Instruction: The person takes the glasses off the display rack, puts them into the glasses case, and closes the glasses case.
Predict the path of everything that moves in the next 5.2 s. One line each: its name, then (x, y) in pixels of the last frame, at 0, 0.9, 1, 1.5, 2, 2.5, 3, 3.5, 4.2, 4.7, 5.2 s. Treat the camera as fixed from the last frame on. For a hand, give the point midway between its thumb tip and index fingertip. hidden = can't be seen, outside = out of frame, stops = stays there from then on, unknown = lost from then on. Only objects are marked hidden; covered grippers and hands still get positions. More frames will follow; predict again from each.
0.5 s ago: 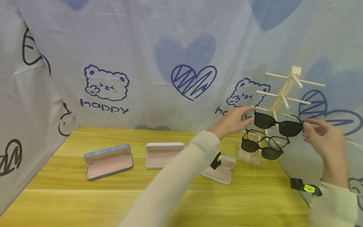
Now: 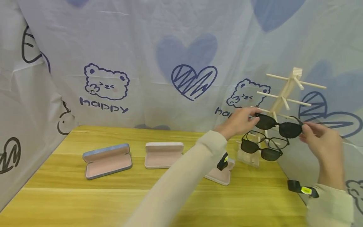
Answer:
black sunglasses: (278, 125) (282, 126) (280, 126) (268, 129) (251, 126) (224, 126) (205, 132) (192, 138) (180, 148) (178, 150) (176, 151)
left hand: (256, 115) (254, 114) (252, 114) (241, 117) (225, 116) (201, 119) (183, 125) (172, 131) (161, 135) (160, 138) (158, 138)
right hand: (298, 124) (306, 119) (305, 119) (292, 122) (272, 120) (243, 119) (222, 122) (209, 127) (197, 136) (194, 139) (192, 140)

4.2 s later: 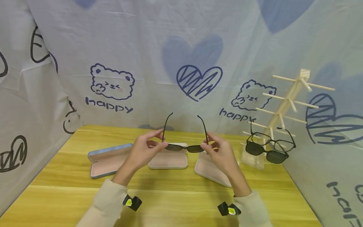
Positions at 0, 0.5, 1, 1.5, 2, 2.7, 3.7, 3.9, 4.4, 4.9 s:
black sunglasses: (185, 148) (183, 151) (181, 152) (179, 152) (179, 153) (177, 154) (174, 155) (173, 156) (169, 156) (160, 159)
left hand: (166, 135) (165, 138) (162, 139) (162, 139) (162, 139) (161, 141) (159, 146) (158, 147) (153, 150) (146, 154)
right hand: (202, 137) (199, 140) (197, 141) (194, 144) (193, 147) (191, 148) (188, 149) (187, 148) (184, 148) (177, 151)

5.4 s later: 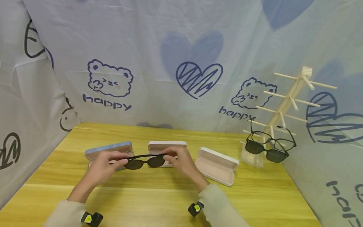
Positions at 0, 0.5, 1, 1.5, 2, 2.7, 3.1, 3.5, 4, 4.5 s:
black sunglasses: (145, 162) (134, 161) (123, 161) (115, 161) (112, 160) stops
left hand: (132, 156) (120, 155) (108, 157) (101, 158) (97, 156) (95, 158) stops
right hand: (162, 153) (153, 151) (143, 150) (138, 151) (134, 151) stops

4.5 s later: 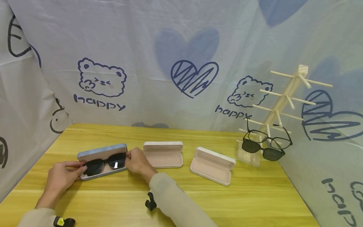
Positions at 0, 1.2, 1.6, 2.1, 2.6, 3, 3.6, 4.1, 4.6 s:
left hand: (90, 163) (84, 150) (85, 152) (85, 152) (86, 156) (88, 157) (89, 159) (89, 162) (91, 165)
right hand: (128, 155) (125, 144) (125, 145) (126, 148) (126, 151) (126, 152) (126, 154) (127, 157) (126, 159)

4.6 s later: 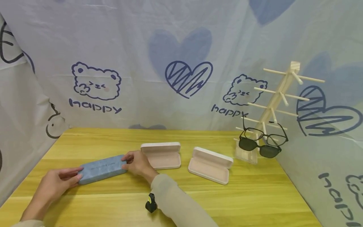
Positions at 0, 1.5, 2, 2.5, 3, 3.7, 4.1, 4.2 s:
left hand: (88, 169) (131, 141) (160, 139) (189, 139) (213, 135) (237, 130) (238, 128) (240, 127)
right hand: (124, 162) (162, 131) (189, 124) (216, 123) (254, 119) (280, 128) (280, 131) (279, 131)

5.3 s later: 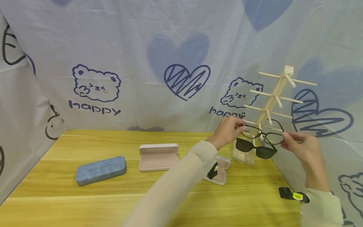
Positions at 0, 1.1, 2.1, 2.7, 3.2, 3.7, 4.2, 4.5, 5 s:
black-framed clear eyeglasses: (263, 134) (256, 137) (229, 136) (211, 137) (198, 139) (188, 143) (181, 150) (179, 153) (178, 154)
left hand: (243, 126) (234, 127) (208, 126) (191, 129) (179, 133) (170, 136) (164, 142) (161, 142) (159, 141)
right hand: (277, 132) (270, 135) (242, 134) (225, 132) (214, 133) (203, 136) (197, 139) (195, 145) (192, 147)

